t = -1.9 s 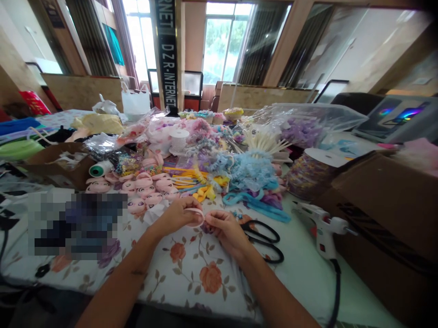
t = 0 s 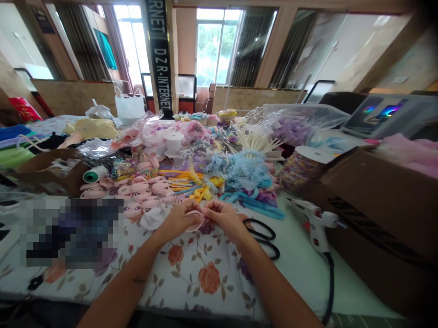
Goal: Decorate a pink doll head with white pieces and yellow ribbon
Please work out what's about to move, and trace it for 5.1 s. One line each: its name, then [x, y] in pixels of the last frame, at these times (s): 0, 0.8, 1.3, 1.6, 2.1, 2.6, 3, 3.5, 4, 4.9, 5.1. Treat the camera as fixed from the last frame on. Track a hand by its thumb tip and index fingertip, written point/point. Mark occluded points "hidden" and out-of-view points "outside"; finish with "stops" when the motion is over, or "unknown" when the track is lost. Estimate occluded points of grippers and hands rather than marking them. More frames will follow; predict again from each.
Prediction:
pink doll head shell: [194, 220] [194, 224] [188, 212] [193, 210] [197, 217] [198, 216] [194, 207] [196, 219] stops
left hand: [203, 217]/[201, 212] [204, 220]/[203, 222] [194, 203]/[191, 197] [195, 202]/[196, 196] [193, 201]/[195, 206] [193, 201]/[193, 194] [187, 198]/[183, 198] [190, 212]/[185, 213] [230, 232]/[233, 223] [153, 221]/[153, 215] [153, 221]/[155, 220]
right hand: [201, 209]/[205, 212] [203, 211]/[209, 216] [208, 250]/[201, 242] [202, 218]/[203, 216] [203, 218]/[206, 219] [203, 217]/[206, 218] [231, 213]/[229, 220] [253, 243]/[251, 225] [257, 251]/[222, 234] [226, 239]/[219, 239] [218, 236]/[214, 233]

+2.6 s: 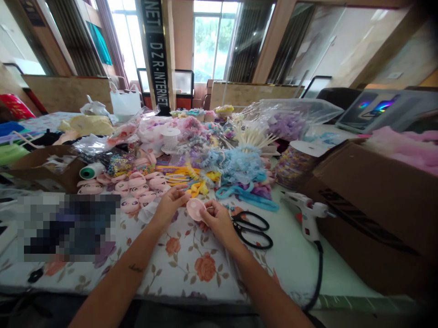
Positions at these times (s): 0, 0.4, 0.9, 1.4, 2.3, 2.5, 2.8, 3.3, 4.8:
pink doll head shell: [196, 210] [192, 201] [194, 212] stops
left hand: [190, 194]/[190, 188] [184, 191]/[180, 192] [187, 206]/[182, 207] [225, 222]/[228, 214] [151, 214]/[151, 209] [151, 214]/[153, 213] [158, 214]/[160, 214] [151, 203]/[156, 198] [186, 154]/[184, 154]
right hand: [200, 209]/[203, 211] [227, 205]/[225, 212] [248, 234]/[247, 217] [249, 238]/[217, 224] [221, 230]/[215, 230] [214, 227]/[211, 225] [213, 222]/[210, 215] [193, 221]/[193, 212] [207, 194]/[202, 196]

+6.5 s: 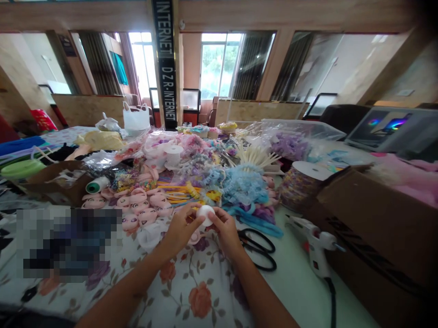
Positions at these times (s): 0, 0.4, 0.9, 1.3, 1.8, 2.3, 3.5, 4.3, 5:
round white cap: [205, 215] [206, 213] [210, 210] [213, 208] [199, 210] [172, 212] [173, 211] [171, 209] [181, 217]
purple lace strip: hidden hidden hidden hidden [190, 174] [190, 174] [196, 170] [198, 180] [193, 189]
left hand: [205, 217]/[202, 208] [178, 180]/[176, 177] [204, 184]/[208, 182] [197, 176]/[192, 168] [200, 206]/[202, 196] [168, 207]/[179, 205] [168, 206]/[179, 205] [169, 204]/[178, 198] [177, 211]/[194, 196]
right hand: [209, 213]/[206, 211] [212, 209]/[210, 209] [216, 206]/[215, 206] [218, 204]/[217, 205] [209, 202]/[208, 201] [201, 164]/[195, 159] [208, 175]/[201, 169] [202, 179]/[201, 171] [207, 179]/[204, 178]

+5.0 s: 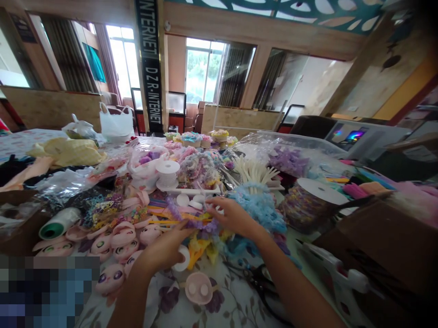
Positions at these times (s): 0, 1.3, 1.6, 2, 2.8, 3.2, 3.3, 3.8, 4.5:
round white cap: hidden hidden [211, 202] [214, 216] outside outside outside [211, 290] [214, 293]
left hand: [176, 257]/[196, 229] [176, 255]/[191, 228] [176, 253]/[191, 226] [179, 241]/[180, 225] [4, 318]/outside [106, 256]/[105, 232] [140, 265]/[143, 239] [175, 289]/[171, 254] [8, 317]/outside
right hand: [212, 208]/[206, 204] [209, 203]/[208, 196] [213, 203]/[212, 199] [214, 220]/[214, 213] outside/[243, 316] outside/[242, 317] outside/[239, 310] [212, 294]/[217, 277] [216, 294]/[218, 280]

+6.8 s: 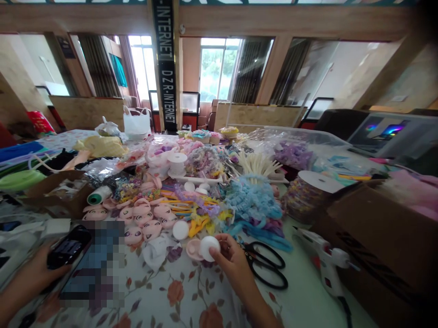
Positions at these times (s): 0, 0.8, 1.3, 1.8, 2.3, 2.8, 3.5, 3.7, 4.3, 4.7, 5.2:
round white cap: [209, 248] [210, 249] [211, 250] [215, 246] [194, 225] [181, 226] [173, 224] stops
round white cap: [201, 191] [201, 191] [201, 191] [201, 191] [201, 191] [201, 188] [179, 217] stops
right hand: [211, 246]/[214, 242] [211, 247]/[214, 242] [211, 248]/[215, 243] [216, 244]/[220, 239] [204, 217]/[200, 214] [195, 190]/[201, 190] [182, 209]/[182, 200] [202, 183]/[206, 187] [198, 189]/[202, 187] [185, 188]/[192, 187] [186, 188]/[191, 185]

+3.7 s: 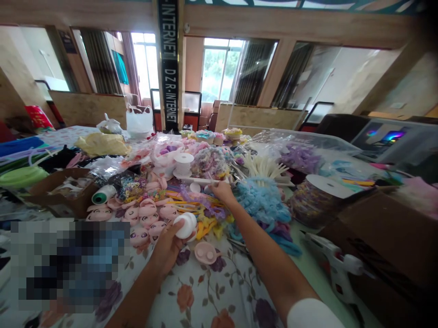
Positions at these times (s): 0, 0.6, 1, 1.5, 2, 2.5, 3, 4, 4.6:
round white cap: [183, 227] [180, 224] [181, 225] [180, 225] [180, 225] [172, 220] [215, 266] [222, 247] [213, 243]
round white cap: [190, 220] [186, 218] [188, 220] [187, 220] [187, 219] [179, 215] [221, 253] [225, 232] [218, 231]
round white cap: [209, 188] [207, 187] hidden hidden hidden [261, 195] [263, 275] [262, 254] [250, 253]
round white cap: [195, 188] [195, 188] [193, 186] [194, 188] [190, 186] [245, 190] [253, 276] [252, 255] [233, 240]
left hand: [184, 219]/[185, 211] [180, 218]/[181, 210] [182, 219]/[183, 212] [180, 218]/[183, 213] [179, 218]/[183, 214] [172, 214]/[173, 208] [222, 264]/[215, 232] [223, 243]/[222, 226] [211, 235]/[215, 222]
right hand: [210, 185]/[213, 189] [204, 191]/[208, 189] [191, 189]/[198, 188] [193, 190]/[197, 186] [190, 192]/[192, 187] [246, 191]/[244, 188] [256, 268]/[246, 260] [254, 247]/[244, 242] [248, 244]/[244, 240]

